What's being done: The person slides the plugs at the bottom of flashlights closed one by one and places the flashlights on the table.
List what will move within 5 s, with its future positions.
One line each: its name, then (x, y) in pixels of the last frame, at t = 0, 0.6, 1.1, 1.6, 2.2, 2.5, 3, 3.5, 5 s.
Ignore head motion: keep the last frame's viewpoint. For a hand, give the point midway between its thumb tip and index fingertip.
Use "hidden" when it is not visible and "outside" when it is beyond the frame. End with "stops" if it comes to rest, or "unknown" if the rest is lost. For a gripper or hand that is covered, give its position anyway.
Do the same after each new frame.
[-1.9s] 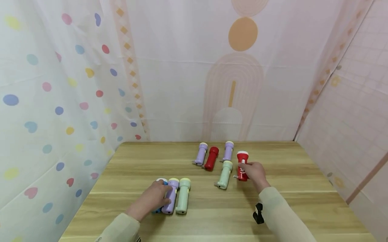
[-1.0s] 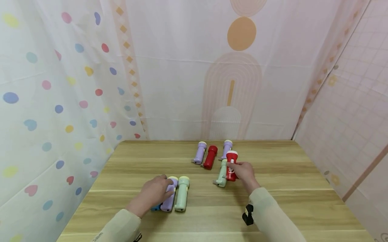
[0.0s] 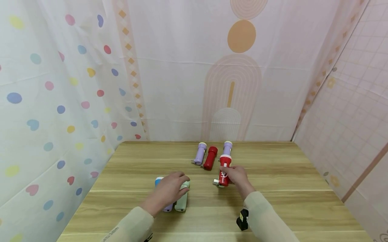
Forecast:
red flashlight with white rim and logo: (224, 171) (218, 171) (214, 171) (212, 172) stops
left hand: (181, 184) (194, 185) (198, 183) (199, 184) (199, 185) (199, 185) (198, 185) (200, 185) (201, 183)
right hand: (214, 168) (208, 170) (203, 169) (200, 170) (199, 172) (198, 173) (197, 173) (198, 173) (201, 171)

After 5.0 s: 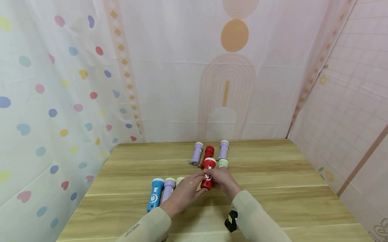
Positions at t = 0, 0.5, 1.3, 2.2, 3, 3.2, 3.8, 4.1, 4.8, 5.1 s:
red flashlight with white rim and logo: (208, 173) (206, 174) (203, 178) (202, 185) (197, 191) (196, 192) (192, 193) stops
left hand: (198, 183) (197, 183) (192, 190) (170, 191) (169, 193) stops
right hand: (198, 171) (196, 172) (192, 178) (192, 184) (187, 188) (186, 191) (184, 192) (184, 191) (188, 189) (192, 180)

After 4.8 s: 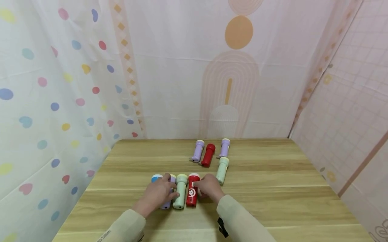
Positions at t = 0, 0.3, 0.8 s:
right hand: (188, 186) (193, 177) (210, 161)

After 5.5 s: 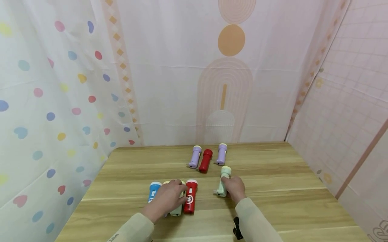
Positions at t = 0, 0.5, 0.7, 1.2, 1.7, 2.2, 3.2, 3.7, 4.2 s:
pale green flashlight: (224, 182) (221, 181) (221, 181) (220, 181) (218, 181) (215, 179) (212, 180) stops
left hand: (179, 193) (182, 193) (182, 193) (183, 193) (184, 192) (186, 192) (191, 191) (193, 191) (197, 191)
right hand: (216, 181) (214, 180) (213, 180) (212, 179) (209, 180) (206, 179) (203, 179) (202, 178) (200, 179)

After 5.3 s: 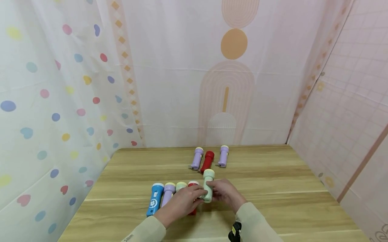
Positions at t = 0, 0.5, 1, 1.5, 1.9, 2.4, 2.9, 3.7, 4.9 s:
left hand: (197, 196) (196, 196) (195, 198) (194, 199) (195, 198) (196, 198) (197, 197) (197, 197) (185, 192)

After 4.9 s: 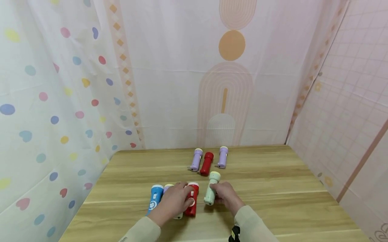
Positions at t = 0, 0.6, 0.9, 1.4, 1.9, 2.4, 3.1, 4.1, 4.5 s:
pale green flashlight: (212, 188) (212, 193) (211, 194) (209, 196) (203, 198) stops
left hand: (184, 194) (177, 197) (175, 201) (172, 203) stops
right hand: (203, 186) (203, 191) (202, 191) (199, 193) (196, 194) (197, 194) (197, 195) (199, 192) (205, 184)

